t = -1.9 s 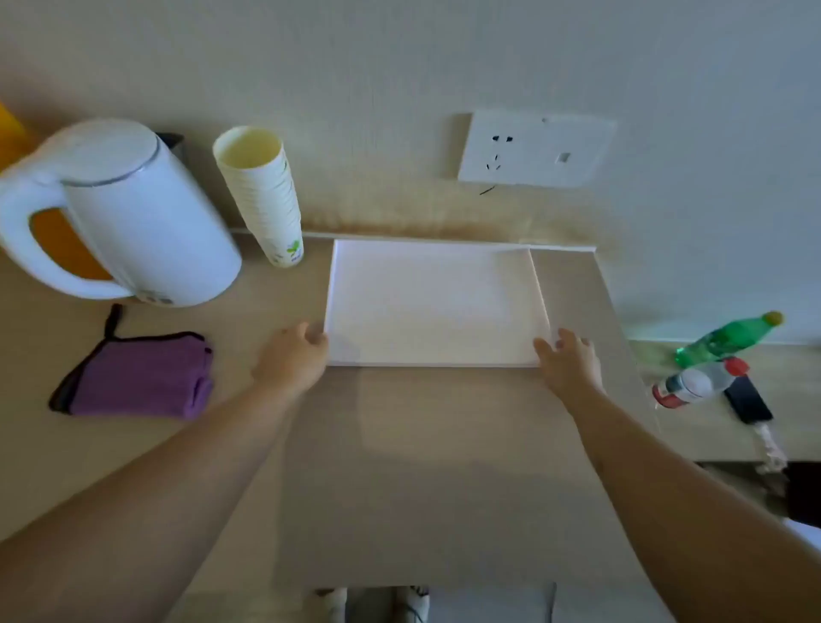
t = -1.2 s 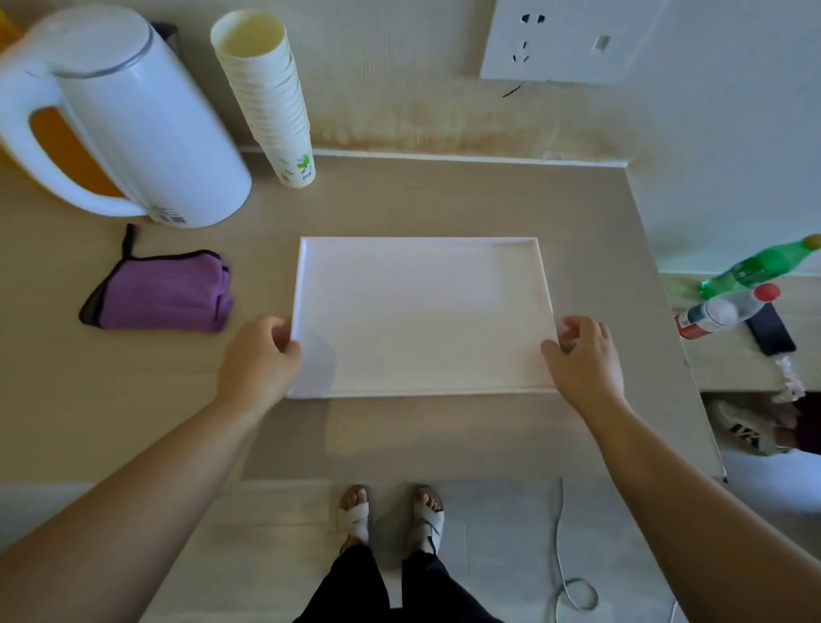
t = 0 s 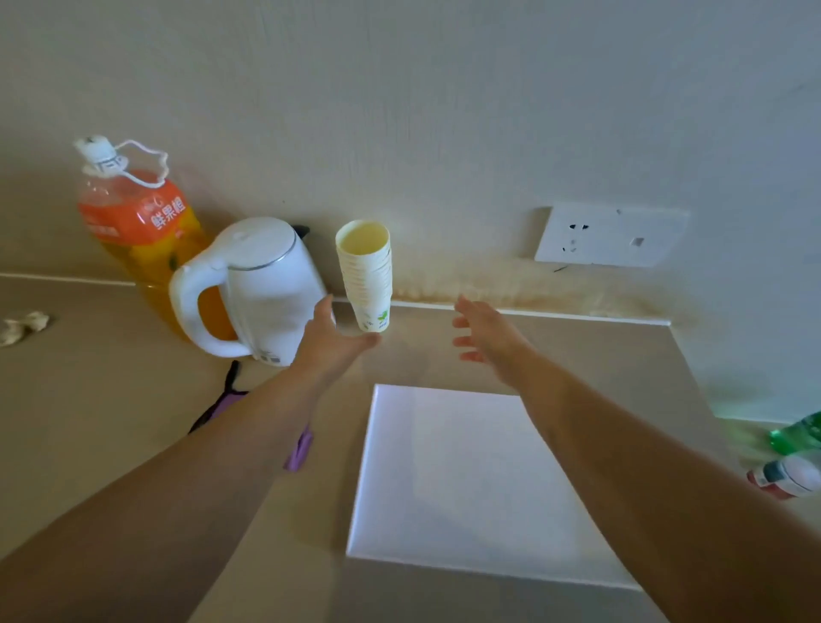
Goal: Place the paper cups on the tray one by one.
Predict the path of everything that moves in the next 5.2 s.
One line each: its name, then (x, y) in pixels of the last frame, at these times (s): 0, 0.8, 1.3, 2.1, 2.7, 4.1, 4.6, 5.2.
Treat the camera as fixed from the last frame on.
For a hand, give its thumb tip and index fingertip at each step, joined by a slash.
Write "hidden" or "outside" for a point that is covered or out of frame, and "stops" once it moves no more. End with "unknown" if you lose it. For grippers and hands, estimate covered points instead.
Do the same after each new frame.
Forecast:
stack of paper cups: (367, 279) (375, 263) (366, 241) (346, 342) (291, 415) (365, 388) (367, 419) (342, 405)
leaf-print paper cup: hidden hidden hidden (405, 238) (421, 388) (402, 414) stops
leaf-print paper cup: hidden hidden hidden hidden hidden (403, 346) (465, 321) (465, 409)
left hand: (380, 332)/(329, 292) (403, 287)/(377, 259) (403, 280)/(357, 172) (395, 351)/(367, 243) (333, 414)/(280, 322) (415, 411)/(384, 299) (418, 424)/(376, 311) (385, 390)/(322, 301)
right hand: (457, 295)/(450, 311) (407, 248)/(377, 277) (366, 197)/(388, 180) (409, 222)/(419, 212) (397, 408)/(429, 362) (389, 360)/(390, 336) (494, 304)/(486, 286) (443, 428)/(476, 368)

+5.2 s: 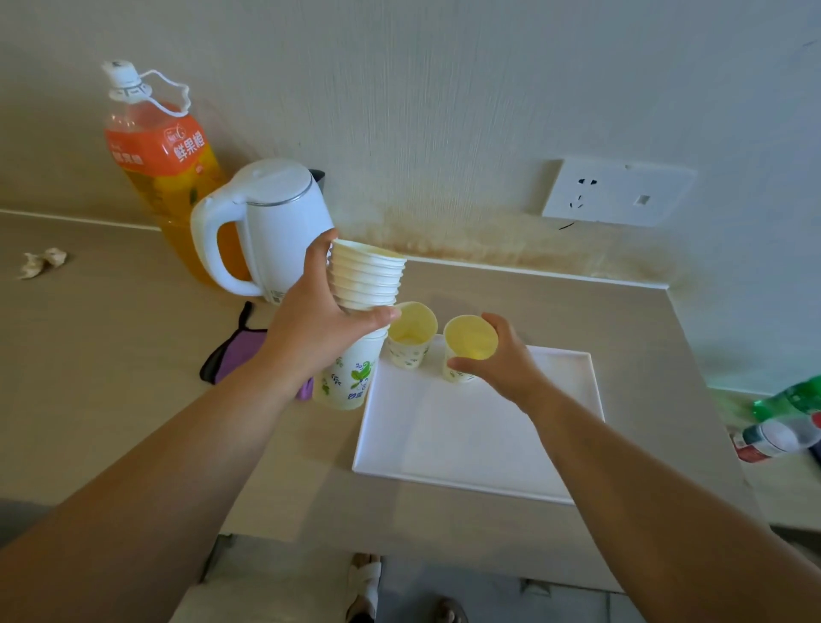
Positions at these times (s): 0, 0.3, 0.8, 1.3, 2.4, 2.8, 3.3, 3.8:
stack of paper cups: (357, 325) (354, 329) (349, 336) (365, 337) (455, 328) (420, 347) (416, 365) (419, 366)
leaf-print paper cup: hidden hidden hidden hidden (536, 246) (605, 284) (531, 356) (532, 354)
left hand: (397, 312)/(340, 230) (394, 313)/(337, 233) (389, 325)/(335, 242) (402, 330)/(353, 243) (505, 336)/(482, 230) (473, 342)/(435, 247) (469, 358)/(423, 268) (468, 360)/(427, 272)
right hand: (446, 363)/(480, 314) (448, 386)/(482, 325) (456, 364)/(477, 326) (482, 371)/(494, 331) (519, 287)/(508, 224) (589, 295)/(595, 264) (512, 372)/(536, 332) (509, 377)/(534, 345)

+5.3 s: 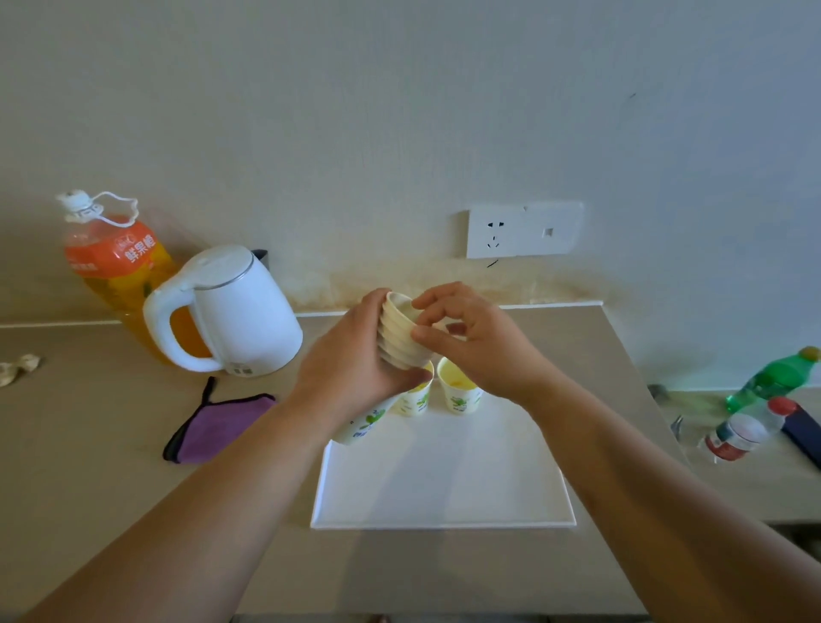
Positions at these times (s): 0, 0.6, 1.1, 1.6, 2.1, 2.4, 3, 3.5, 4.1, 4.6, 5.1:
stack of paper cups: (385, 367) (387, 344) (381, 367) (395, 382) (386, 397) (381, 401) (387, 398) (395, 403) (392, 410) (324, 439) (259, 463)
leaf-print paper cup: hidden (407, 292) (414, 280) (443, 303) (534, 375) (521, 384) stops
leaf-print paper cup: hidden hidden hidden hidden hidden hidden hidden hidden (415, 366) (349, 356) (310, 368)
left hand: (436, 373)/(399, 297) (437, 337)/(395, 273) (428, 349)/(397, 285) (446, 372)/(412, 301) (434, 382)/(395, 312) (429, 385)/(388, 317) (434, 384)/(395, 316) (444, 391)/(401, 317) (446, 401)/(401, 350) (378, 414)/(336, 354) (304, 441)/(275, 375)
right hand: (408, 331)/(415, 333) (424, 286)/(429, 294) (436, 262)/(445, 255) (452, 294)/(434, 290) (521, 385)/(549, 350) (506, 405)/(531, 355) (508, 407)/(535, 352) (526, 415)/(552, 361) (423, 366)/(424, 372) (376, 328)/(374, 339) (311, 370)/(319, 350)

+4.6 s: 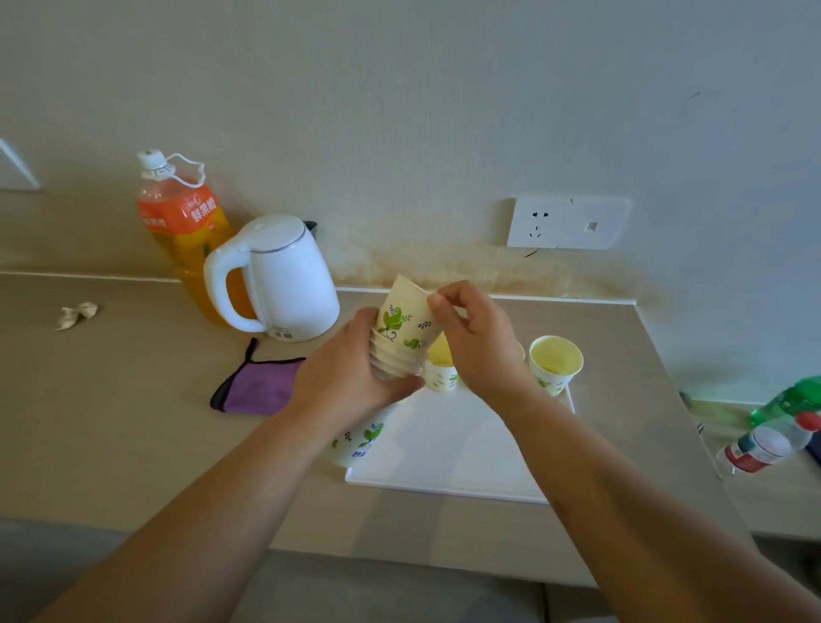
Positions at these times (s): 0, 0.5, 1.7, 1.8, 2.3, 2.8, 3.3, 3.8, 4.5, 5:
stack of paper cups: (375, 394) (312, 411) (269, 437) (274, 437) (303, 405) (306, 396) (298, 417) (299, 410) (292, 411) (305, 407)
leaf-print paper cup: (409, 317) (363, 328) (375, 396) stops
leaf-print paper cup: hidden hidden hidden hidden hidden (323, 345) (323, 344) (397, 323) (435, 400) (432, 406)
left hand: (427, 376)/(389, 319) (355, 395)/(330, 334) (311, 416)/(287, 359) (314, 417)/(290, 358) (351, 399)/(326, 345) (351, 363)/(323, 349) (342, 388)/(317, 350) (340, 382)/(312, 324) (337, 383)/(308, 328) (350, 395)/(315, 333)
right hand: (432, 296)/(431, 306) (371, 329)/(373, 314) (367, 423)/(396, 387) (367, 428)/(396, 385) (324, 367)/(326, 367) (333, 334)/(342, 344) (340, 327)/(346, 330) (371, 336)/(407, 313) (414, 423)/(447, 381) (430, 440)/(456, 390)

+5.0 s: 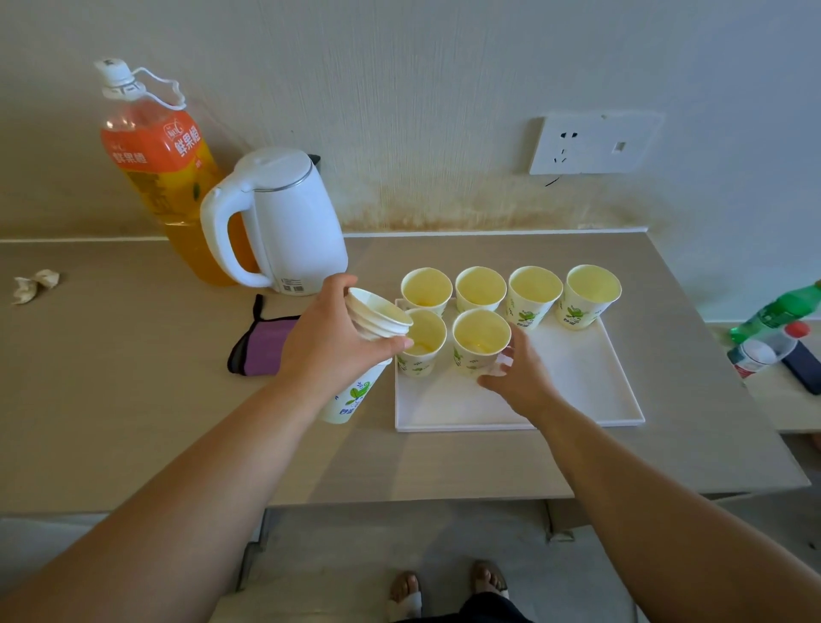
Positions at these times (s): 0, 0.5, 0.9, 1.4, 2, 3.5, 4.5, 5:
stack of paper cups: (361, 356) (398, 333) (410, 337) (438, 338) (434, 343) (460, 331) (460, 343) (468, 338)
leaf-print paper cup: hidden (423, 293) (436, 282) (483, 266) (560, 326) (541, 338) stops
leaf-print paper cup: hidden hidden hidden hidden hidden (483, 302) (549, 266) (609, 334)
left hand: (412, 338)/(357, 275) (458, 332)/(422, 280) (474, 319)/(423, 271) (494, 314)/(453, 264) (486, 314)/(437, 259) (515, 335)/(474, 274) (514, 328)/(475, 272) (518, 320)/(466, 253)
right hand: (474, 381)/(493, 328) (430, 311)/(436, 312) (448, 291)/(458, 301) (485, 279)/(466, 264) (536, 349)/(564, 300) (496, 324)/(494, 332) (553, 270)/(541, 257) (584, 356)/(623, 309)

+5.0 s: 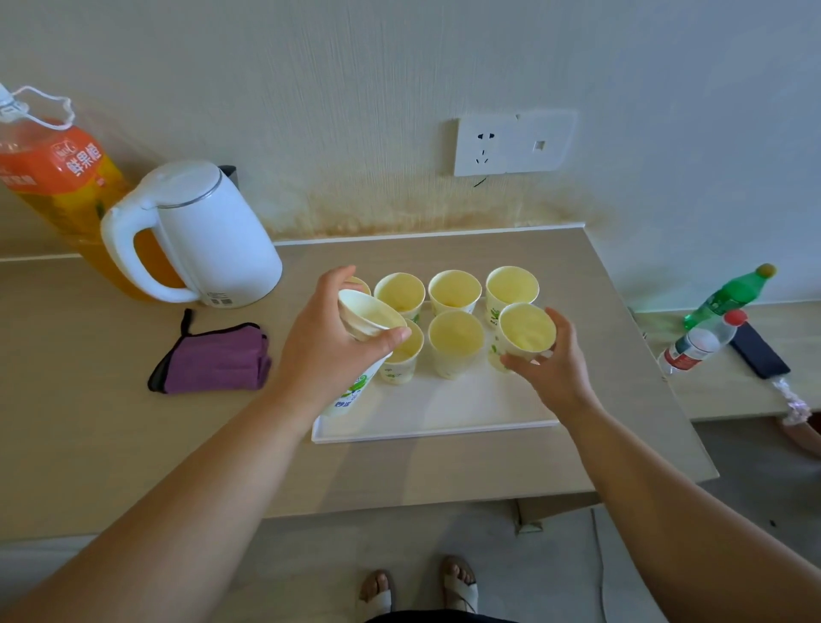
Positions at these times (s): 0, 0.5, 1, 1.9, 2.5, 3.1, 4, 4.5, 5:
stack of paper cups: (357, 352) (356, 357) (361, 355) (281, 358) (237, 373) (251, 388) (259, 406) (265, 404) (288, 383)
leaf-print paper cup: hidden hidden hidden (263, 340) (219, 334) (333, 404) (345, 411) stops
left hand: (404, 332)/(355, 266) (405, 340)/(352, 265) (413, 359)/(366, 290) (340, 357)/(293, 299) (290, 352)/(255, 298) (296, 365)/(263, 308) (308, 392)/(278, 333) (319, 398)/(280, 326) (337, 403)/(311, 329)
right hand: (498, 360)/(538, 311) (496, 368)/(530, 315) (495, 347)/(507, 300) (308, 336)/(306, 343) (262, 302)/(314, 294) (356, 419)/(397, 354) (350, 422)/(391, 374) (350, 438)/(401, 375) (299, 384)/(303, 388)

